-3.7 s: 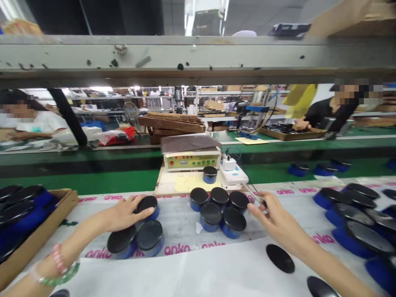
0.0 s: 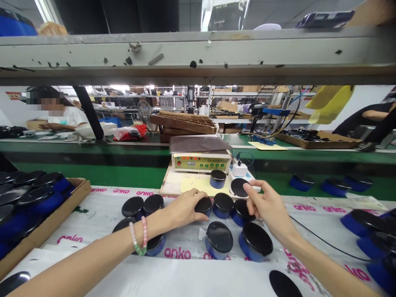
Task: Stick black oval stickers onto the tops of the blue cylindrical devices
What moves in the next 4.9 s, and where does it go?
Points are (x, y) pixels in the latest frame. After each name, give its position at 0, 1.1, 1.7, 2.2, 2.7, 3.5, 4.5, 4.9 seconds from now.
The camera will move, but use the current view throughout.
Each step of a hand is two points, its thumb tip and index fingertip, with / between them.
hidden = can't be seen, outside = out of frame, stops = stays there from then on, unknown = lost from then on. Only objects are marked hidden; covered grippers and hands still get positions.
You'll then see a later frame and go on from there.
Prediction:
blue cylindrical device with black top: (243, 212) (242, 212) (235, 217) (229, 221) (201, 214) (172, 208) stops
blue cylindrical device with black top: (255, 241) (255, 241) (255, 241) (255, 241) (255, 241) (255, 241) (252, 243) (247, 250)
blue cylindrical device with black top: (202, 207) (201, 210) (196, 210) (196, 210) (196, 210) (220, 212) stops
blue cylindrical device with black top: (223, 205) (223, 205) (223, 205) (223, 205) (223, 205) (242, 211) stops
black oval sticker: (241, 187) (237, 187) (248, 186) (254, 178) (235, 185) (239, 192) (258, 219) (256, 219)
left hand: (208, 219)/(212, 195) (198, 221)/(207, 195) (249, 241)/(234, 181) (234, 239)/(233, 193) (188, 225)/(199, 194) (222, 223)/(228, 202) (239, 281)/(232, 218) (253, 277)/(233, 202)
right hand: (245, 182)/(247, 186) (231, 206)/(237, 188) (241, 202)/(259, 188) (250, 191)/(265, 182) (238, 221)/(235, 187) (238, 212)/(239, 190) (255, 245)/(265, 224) (246, 239)/(268, 225)

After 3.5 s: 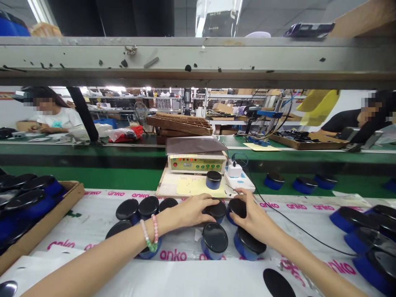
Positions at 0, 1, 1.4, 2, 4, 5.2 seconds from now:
blue cylindrical device with black top: (250, 243) (244, 241) (239, 246) (175, 236) (171, 237) (174, 243)
black oval sticker: (234, 192) (251, 218) (248, 218) (248, 195) (302, 178) (183, 238)
left hand: (217, 223)/(223, 202) (233, 279)/(226, 218) (247, 275)/(227, 202) (175, 251)/(186, 222) (138, 293)/(153, 277) (180, 267)/(174, 224)
right hand: (233, 212)/(234, 190) (248, 244)/(258, 223) (239, 237)/(260, 223) (257, 195)/(258, 197) (288, 187)/(296, 177) (191, 224)/(190, 235)

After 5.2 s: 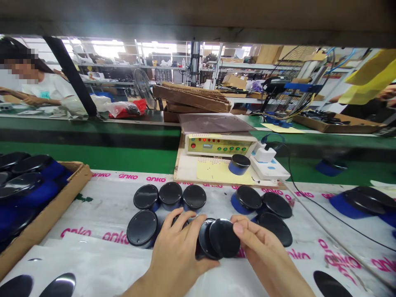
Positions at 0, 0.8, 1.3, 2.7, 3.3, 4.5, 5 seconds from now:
blue cylindrical device with black top: (246, 200) (246, 200) (246, 200) (235, 203) (232, 214) (243, 212) (236, 210)
black oval sticker: (224, 238) (217, 238) (212, 237) (214, 230) (215, 232) hidden hidden
black oval sticker: (332, 285) (332, 285) (332, 285) (332, 285) (332, 285) hidden (239, 206)
left hand: (217, 262)/(209, 218) (216, 258)/(207, 216) (219, 254)/(207, 220) (213, 248)/(228, 231) (218, 248)/(226, 232) (257, 261)/(260, 221) (236, 226)/(230, 182)
right hand: (234, 222)/(231, 233) (230, 227)/(232, 244) (223, 227)/(228, 240) (236, 211)/(220, 197) (227, 217)/(220, 203) unknown

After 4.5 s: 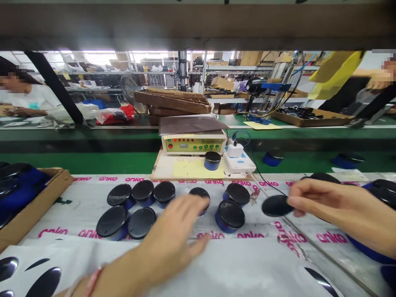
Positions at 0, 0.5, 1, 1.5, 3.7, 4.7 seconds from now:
left hand: (207, 239)/(210, 206) (199, 214)/(195, 176) (197, 212)/(199, 179) (198, 214)/(197, 177) (97, 275)/(112, 250) (164, 203)/(163, 170)

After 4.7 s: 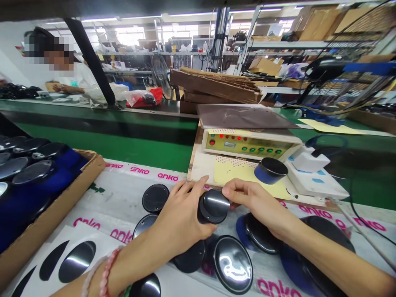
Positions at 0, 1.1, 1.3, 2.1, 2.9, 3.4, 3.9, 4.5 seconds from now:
blue cylindrical device with black top: (213, 208) (211, 209) (212, 209) (212, 207) (261, 254) (204, 199) (204, 205) (204, 205)
blue cylindrical device with black top: (231, 262) (231, 262) (231, 262) (231, 262) (231, 262) (231, 262) (233, 265) (282, 265)
blue cylindrical device with black top: (258, 233) (258, 233) (258, 233) (258, 233) (258, 233) (258, 233) (279, 230) (305, 226)
blue cylindrical device with black top: (328, 234) (328, 234) (328, 234) (317, 234) (312, 218) (233, 220) (232, 211) (260, 210)
black oval sticker: (233, 263) (233, 263) (233, 263) (233, 263) (233, 263) (233, 263) (235, 263) (285, 263)
black oval sticker: (262, 233) (262, 233) (262, 233) (262, 233) (262, 233) (262, 233) (283, 229) (310, 224)
black oval sticker: (216, 204) (213, 206) (213, 206) (213, 205) (262, 244) (201, 189) (205, 200) (205, 200)
left hand: (210, 223)/(208, 177) (210, 221)/(209, 178) (210, 220)/(209, 177) (215, 220)/(230, 200) (189, 269)/(199, 241) (158, 262)/(169, 248) outside/(233, 243) outside/(291, 238)
right hand: (220, 190)/(226, 196) (220, 192)/(226, 201) (220, 193)/(226, 201) (293, 211)/(290, 201) (311, 214)/(305, 213) (188, 196)/(190, 188) (240, 237)/(221, 192) (303, 239)/(277, 194)

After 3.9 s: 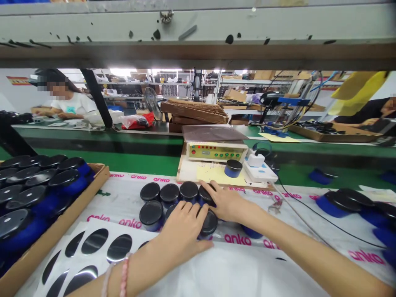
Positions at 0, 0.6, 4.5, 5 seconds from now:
blue cylindrical device with black top: (207, 224) (236, 220) (153, 262) (184, 283)
blue cylindrical device with black top: (234, 202) (248, 195) (237, 200) (237, 200)
blue cylindrical device with black top: (207, 195) (226, 194) stops
black oval sticker: (208, 221) (237, 217) hidden hidden
black oval sticker: (236, 199) (249, 192) (238, 198) (238, 198)
black oval sticker: hidden hidden (189, 256) (184, 277)
left hand: (209, 241)/(207, 210) (238, 238)/(239, 202) (158, 276)/(145, 241) outside/(170, 241)
right hand: (211, 208)/(199, 182) (244, 200)/(231, 178) (198, 259)/(201, 266) (188, 248)/(197, 266)

